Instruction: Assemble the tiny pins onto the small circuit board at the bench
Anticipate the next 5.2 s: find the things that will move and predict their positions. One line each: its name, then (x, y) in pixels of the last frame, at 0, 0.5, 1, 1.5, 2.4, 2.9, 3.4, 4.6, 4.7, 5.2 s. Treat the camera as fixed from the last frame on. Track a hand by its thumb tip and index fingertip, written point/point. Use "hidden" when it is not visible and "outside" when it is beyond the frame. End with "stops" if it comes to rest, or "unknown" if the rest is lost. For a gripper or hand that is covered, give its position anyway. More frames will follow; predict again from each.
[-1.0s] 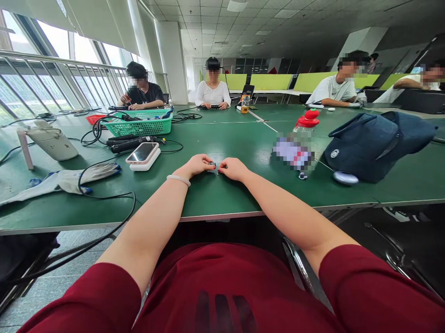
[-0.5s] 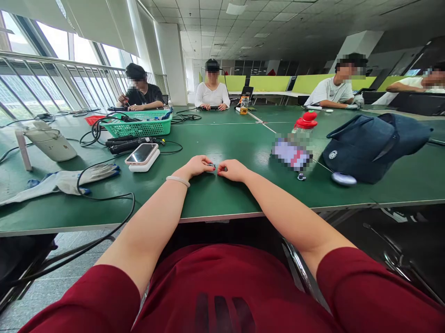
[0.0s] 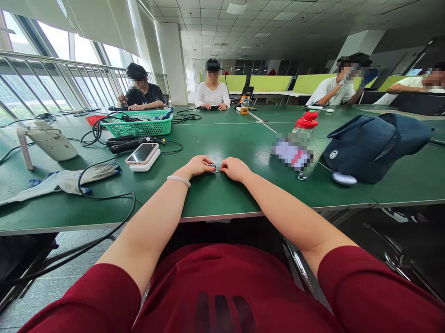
left hand: (216, 172)/(212, 165) (217, 173)/(212, 166) (218, 173)/(213, 166) (218, 168)/(213, 164) (177, 157)/(179, 154) (167, 160)/(166, 158) (177, 157)/(177, 156) (210, 162)/(214, 160) (210, 163)/(214, 159) (217, 168)/(222, 160)
right hand: (222, 170)/(221, 172) (223, 165)/(222, 168) (218, 164)/(216, 167) (218, 164)/(217, 163) (216, 161)/(219, 164) (220, 163)/(218, 165) (217, 168)/(216, 168) (212, 173)/(210, 172) (213, 173)/(211, 174) (219, 162)/(217, 164)

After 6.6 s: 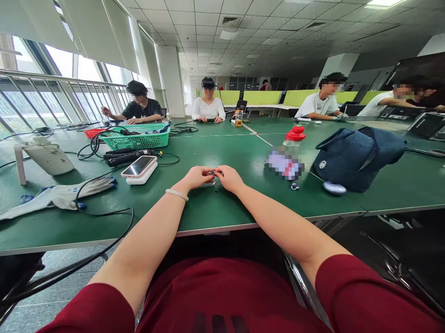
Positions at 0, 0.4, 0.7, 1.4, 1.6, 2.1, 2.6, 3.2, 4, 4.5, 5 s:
left hand: (214, 178)/(218, 172) (214, 179)/(217, 170) (214, 180)/(217, 169) (207, 179)/(212, 173) (206, 178)/(210, 176) (209, 176)/(209, 172) stops
right hand: (216, 173)/(215, 176) (216, 172)/(216, 177) (215, 172)/(216, 177) (212, 179)/(214, 181) (216, 184)/(213, 183) (215, 191)/(214, 188) (216, 181)/(213, 179) (215, 180)/(216, 184) (214, 183)/(215, 185) (216, 180)/(215, 181) (212, 186)/(214, 186)

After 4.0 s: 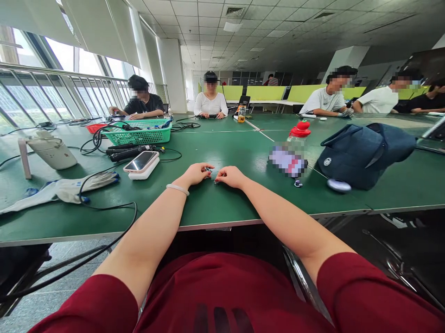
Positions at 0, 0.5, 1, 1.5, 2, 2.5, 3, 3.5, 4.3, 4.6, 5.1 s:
small circuit board: (208, 170) (208, 170) (208, 170) (209, 171) (209, 172) (209, 173) (211, 173) (206, 169) (193, 166) (201, 168) (210, 169)
left hand: (209, 173)/(213, 169) (209, 174)/(213, 169) (208, 173)/(213, 168) (211, 176)/(212, 171) (212, 177)/(212, 171) (212, 178)/(213, 172) (214, 181)/(214, 175) (210, 173)/(209, 168) (194, 166)/(195, 165) (203, 170)/(204, 170) (213, 171)/(214, 171)
right hand: (216, 179)/(217, 181) (217, 176)/(217, 177) (214, 182)/(215, 182) (216, 178)/(215, 181) (216, 175)/(218, 180) (216, 179)/(218, 182) (216, 174)/(215, 176) (222, 169)/(221, 172) (221, 176)/(222, 179) (220, 176)/(221, 179) (214, 177)/(215, 174)

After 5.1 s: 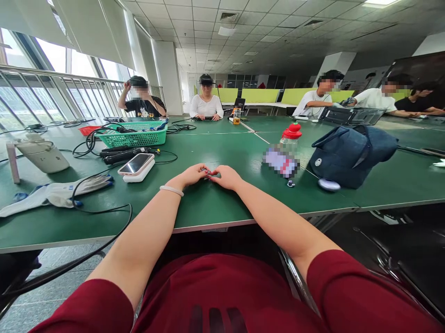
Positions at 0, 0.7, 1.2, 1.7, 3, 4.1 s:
right hand: (210, 179)/(211, 176) (215, 173)/(213, 175) (213, 178)/(213, 179) (212, 179)/(213, 181) (216, 170)/(214, 173) (213, 174)/(211, 175)

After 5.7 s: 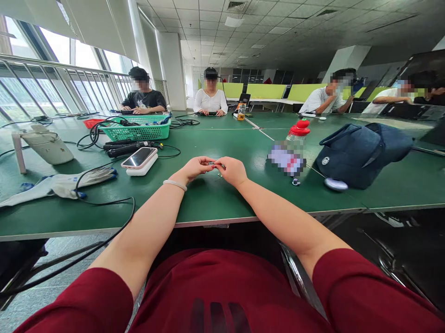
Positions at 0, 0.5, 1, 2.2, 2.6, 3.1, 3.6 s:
right hand: (216, 165)/(215, 166) (223, 165)/(226, 170) (218, 175)/(220, 178) (221, 175)/(219, 175) (220, 167)/(219, 169) (216, 167)/(214, 169) (214, 168)/(216, 166)

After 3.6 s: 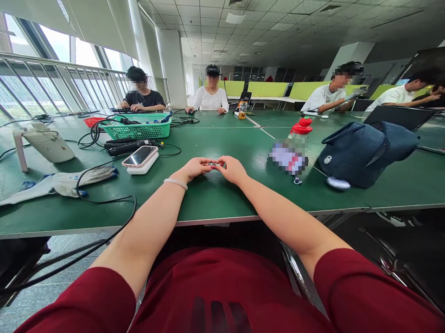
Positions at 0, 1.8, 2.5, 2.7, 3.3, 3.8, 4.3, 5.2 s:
left hand: (215, 170)/(217, 164) (170, 166)/(172, 161) (175, 166)/(175, 163) (175, 165)/(175, 162) (179, 161)/(183, 162) (213, 165)/(214, 168) (211, 160)/(213, 162) (213, 166)/(213, 161)
right hand: (215, 167)/(216, 165) (214, 170)/(216, 174) (215, 172)/(216, 175) (215, 172)/(216, 176) (215, 173)/(216, 177) (215, 174)/(217, 176) (213, 176)/(216, 172) (215, 172)/(215, 173)

